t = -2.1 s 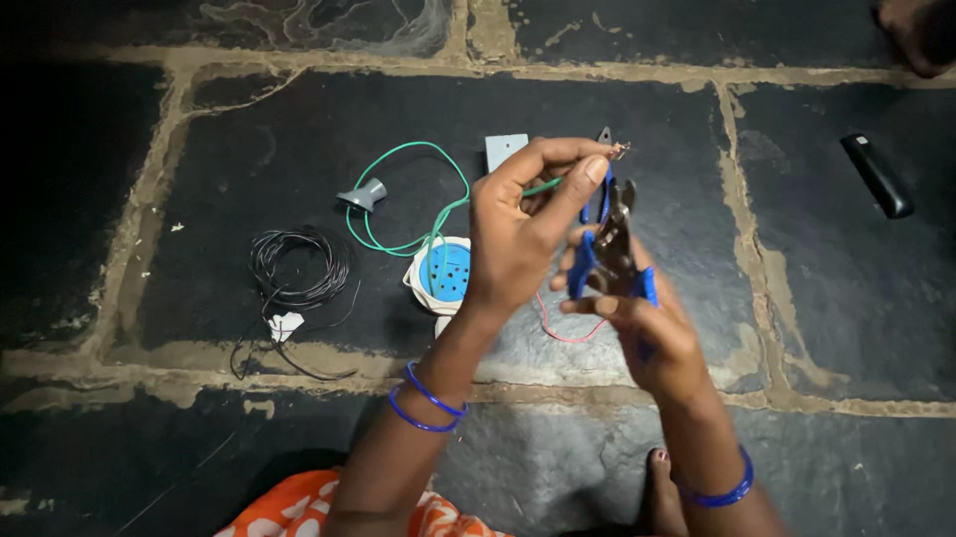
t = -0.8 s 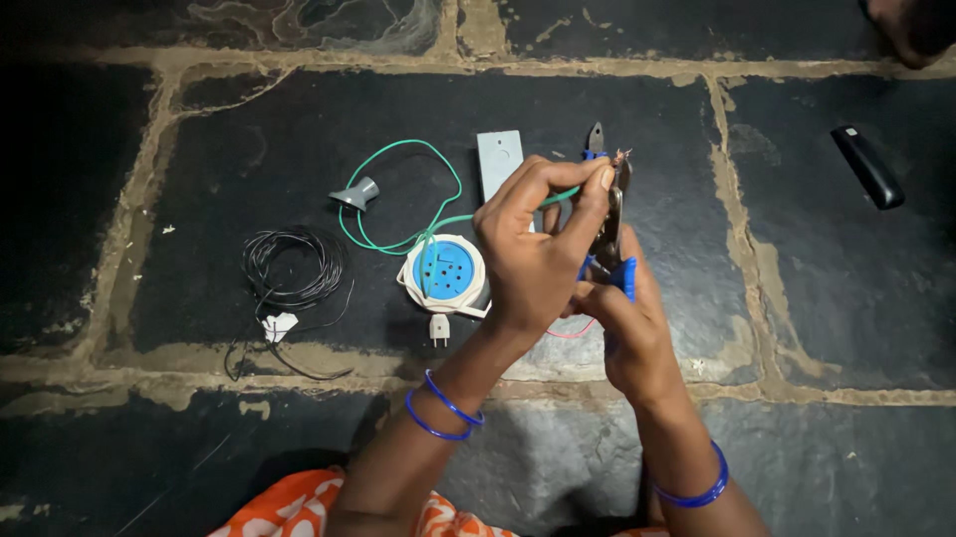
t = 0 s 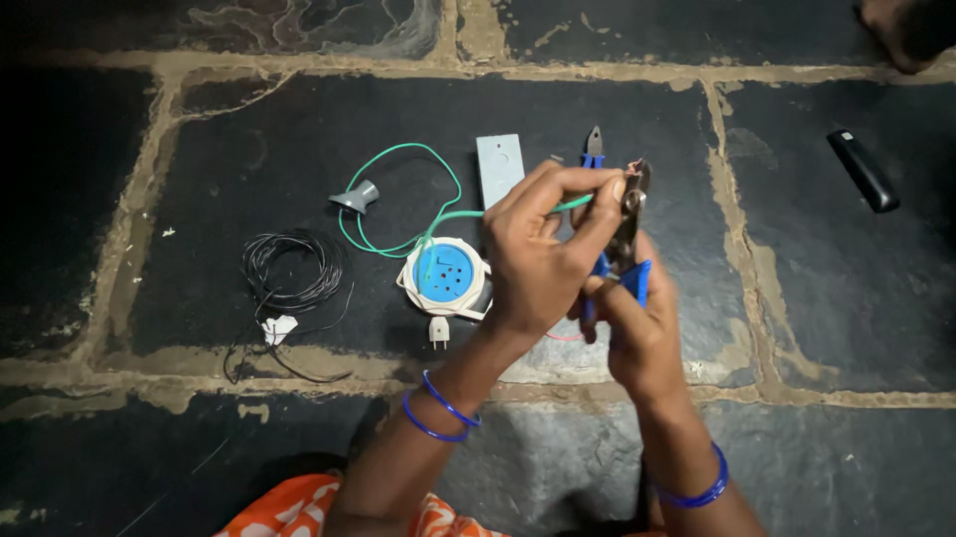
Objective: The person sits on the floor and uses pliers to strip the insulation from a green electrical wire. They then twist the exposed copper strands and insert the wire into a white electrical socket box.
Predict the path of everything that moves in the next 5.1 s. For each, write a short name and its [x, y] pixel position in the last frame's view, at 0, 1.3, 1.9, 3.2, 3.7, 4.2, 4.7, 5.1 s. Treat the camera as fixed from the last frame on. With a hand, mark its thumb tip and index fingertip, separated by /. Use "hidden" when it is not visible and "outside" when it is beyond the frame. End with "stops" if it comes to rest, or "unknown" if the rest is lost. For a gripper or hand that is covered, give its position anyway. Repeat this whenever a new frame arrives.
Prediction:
green electrical wire: [460, 213] [447, 197] [435, 186] [427, 172] [451, 208] [406, 190] [392, 212] [394, 212]
blue-handled wire stripper: [626, 243] [639, 220] [641, 221] [638, 227] [648, 214] stops
left hand: [613, 189]/[610, 178] [595, 178]/[606, 167] [592, 190]/[603, 176] [593, 194]/[593, 183] [585, 193]/[600, 212] [595, 185]/[592, 176] [591, 201]/[597, 171] [593, 199]/[602, 170]
right hand: [595, 282]/[588, 229] [624, 264]/[647, 188] [630, 267]/[650, 187] [642, 259]/[656, 212] [650, 241]/[682, 173] [628, 261]/[660, 172] [638, 262]/[670, 191] [643, 258]/[672, 197]

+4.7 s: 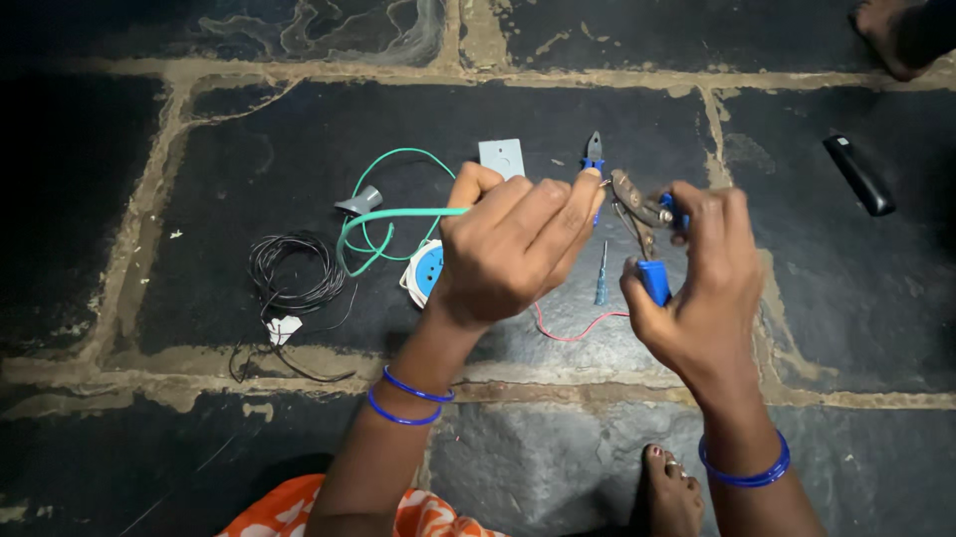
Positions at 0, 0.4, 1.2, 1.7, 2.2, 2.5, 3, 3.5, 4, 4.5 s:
green electrical wire: [391, 212] [393, 212] [390, 174] [399, 164] [411, 161] [419, 161] [427, 161] [400, 169] [437, 188] [437, 196]
left hand: [588, 201]/[595, 172] [591, 199]/[600, 171] [587, 185]/[598, 167] [597, 200]/[599, 183] [591, 200]/[597, 186] [592, 195]/[596, 184] [584, 195]/[594, 176] [593, 189]/[592, 166] [585, 192]/[594, 183] [572, 196]/[591, 194]
right hand: [635, 263]/[667, 192] [640, 259]/[669, 198] [636, 259]/[663, 184] [642, 258]/[665, 189] [637, 254]/[661, 182] [637, 256]/[665, 175] [642, 249]/[660, 179] [648, 248]/[664, 190] [627, 247]/[662, 175] [626, 248]/[663, 175]

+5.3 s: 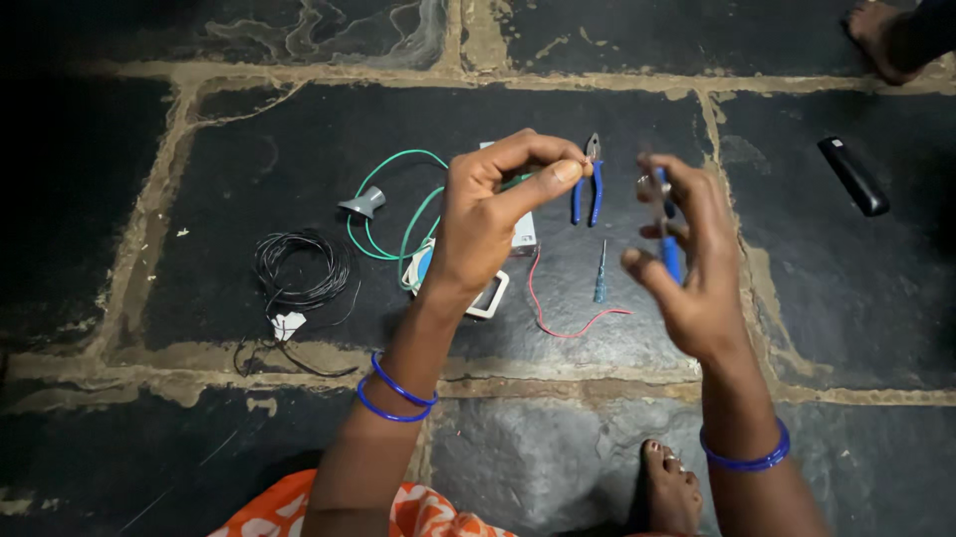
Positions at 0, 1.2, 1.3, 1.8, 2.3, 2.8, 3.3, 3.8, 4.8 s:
green electrical wire: [433, 194] [429, 176] [425, 175] [437, 187] [410, 173] [401, 156] [406, 155] [412, 155] [442, 208]
blue-handled wire stripper: [663, 221] [635, 218] [635, 220] [639, 212] [635, 202] [640, 214] [640, 217] [638, 213] [637, 208]
left hand: [569, 170]/[583, 167] [576, 192]/[593, 167] [576, 190]/[592, 166] [578, 180]/[595, 185] [586, 178]/[589, 164] [589, 193]/[588, 176] [589, 196]/[586, 181] [584, 187]/[586, 175] [576, 189]/[595, 187]
right hand: [623, 256]/[647, 162] [629, 257]/[647, 195] [634, 254]/[648, 201] [643, 241]/[668, 184] [628, 246]/[657, 174] [632, 251]/[653, 186] [635, 256]/[654, 181] [642, 245]/[654, 185] [635, 249]/[664, 156]

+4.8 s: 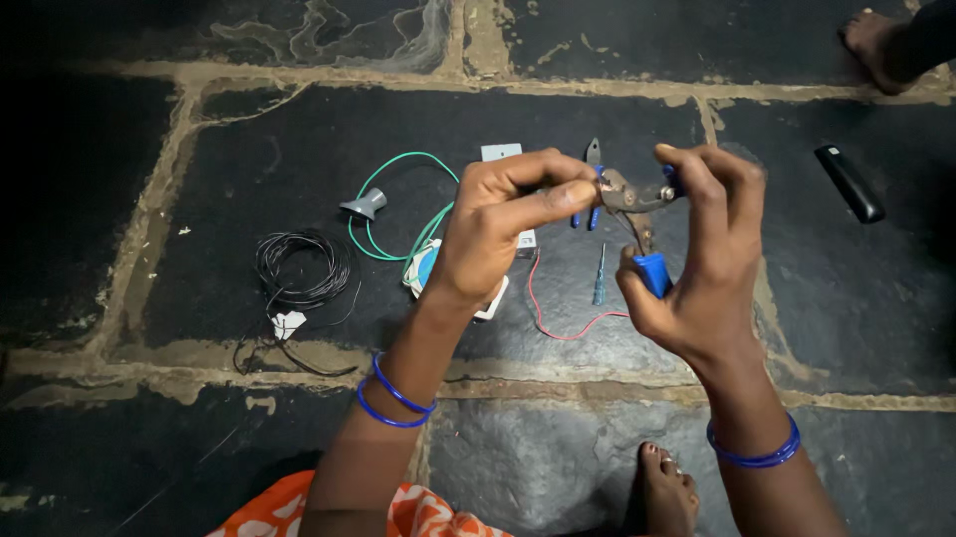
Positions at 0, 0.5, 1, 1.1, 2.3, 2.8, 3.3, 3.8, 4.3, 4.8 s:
green electrical wire: [445, 209] [443, 212] [439, 185] [438, 190] [437, 203] [435, 194] [426, 196] [421, 187] [416, 175] [419, 183]
blue-handled wire stripper: [639, 212] [636, 217] [657, 208] [657, 198] [629, 203] [631, 220] [638, 208] [632, 215] [637, 223] [663, 197]
left hand: [579, 192]/[598, 190] [573, 197]/[598, 196] [595, 189]/[605, 185] [592, 183]/[607, 175] [577, 182]/[590, 176] [577, 189]/[591, 182] [576, 192]/[589, 183] [581, 201]/[590, 189] [586, 196]/[591, 181] [580, 181]/[580, 183]
right hand: [637, 253]/[667, 160] [643, 260]/[661, 177] [654, 244]/[661, 178] [644, 249]/[652, 162] [626, 260]/[644, 169] [630, 263]/[639, 198] [623, 265]/[641, 171] [627, 272]/[640, 175] [638, 261]/[653, 194] [649, 256]/[667, 171]

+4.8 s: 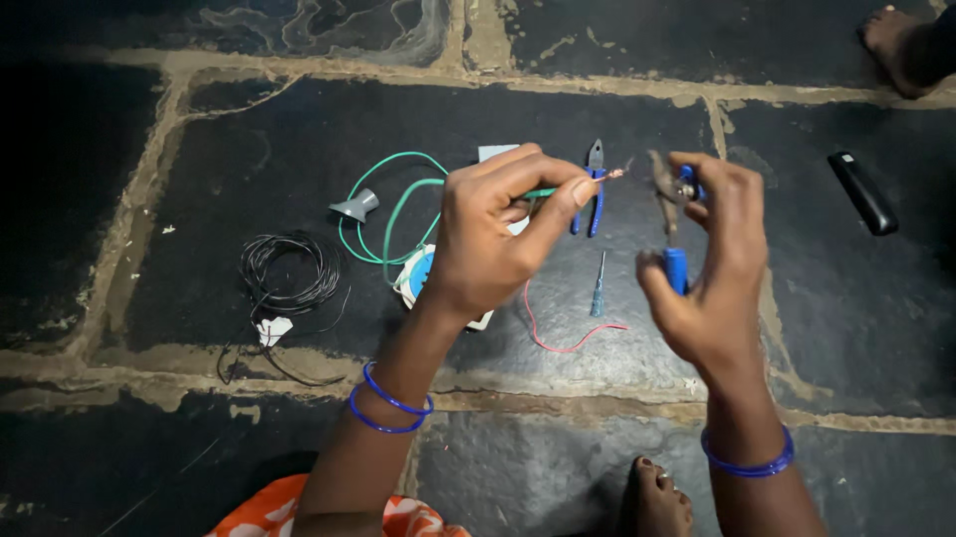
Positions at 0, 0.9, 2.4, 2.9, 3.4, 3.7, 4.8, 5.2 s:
green electrical wire: [421, 182] [422, 181] [395, 96] [333, 121] [374, 97] [374, 95] [360, 95] [364, 109]
blue-handled wire stripper: [671, 200] [642, 217] [618, 106] [631, 120] [625, 84] [607, 87] [578, 122] [589, 140]
left hand: [587, 182]/[587, 184] [588, 190]/[596, 176] [541, 28]/[558, 33] [433, 35]/[447, 43] [512, 66]/[507, 60] [517, 68]/[511, 56] [512, 50]/[515, 56] [529, 63]/[528, 74]
right hand: [654, 259]/[676, 173] [641, 274]/[652, 183] [633, 146]/[645, 120] [640, 158]/[660, 111] [660, 139]/[656, 30] [650, 126]/[640, 34] [608, 158]/[603, 134] [621, 187]/[624, 153]

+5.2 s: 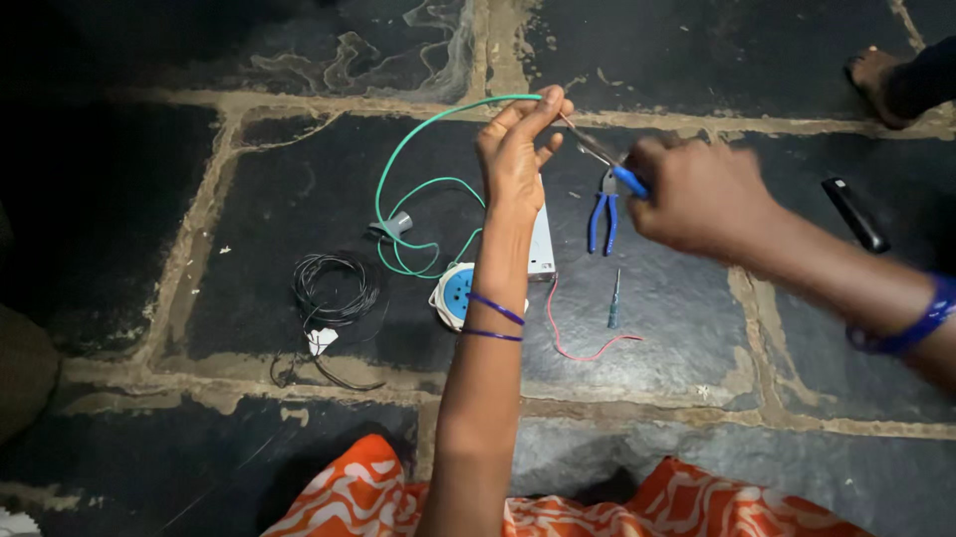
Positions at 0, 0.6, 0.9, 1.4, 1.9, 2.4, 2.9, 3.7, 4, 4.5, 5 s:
green electrical wire: [411, 134] [393, 133] [418, 128] [427, 135] [433, 138] [427, 123] [406, 145] [438, 146] [434, 138] [435, 138] [425, 141]
blue-handled wire stripper: [609, 161] [630, 129] [624, 120] [619, 119] [617, 120] [647, 135] [641, 203] [643, 118] [651, 117] [641, 165] [655, 151]
left hand: [555, 96]/[554, 106] [522, 100]/[518, 98] [550, 101]/[544, 90] [553, 95]/[545, 85] [564, 95]/[555, 89] [564, 90]/[570, 92] [505, 88]/[509, 88] [571, 89]/[566, 82] [571, 88]/[569, 83] [572, 91]/[578, 86] [554, 78]/[557, 81]
right hand: [638, 200]/[640, 172] [655, 190]/[654, 85] [654, 161]/[653, 73] [662, 141]/[665, 81] [653, 138]/[663, 78] [679, 164]/[665, 111] [650, 236]/[625, 169] [689, 138]/[692, 75] [694, 140]/[691, 70] [686, 192]/[609, 214] [659, 195]/[674, 106]

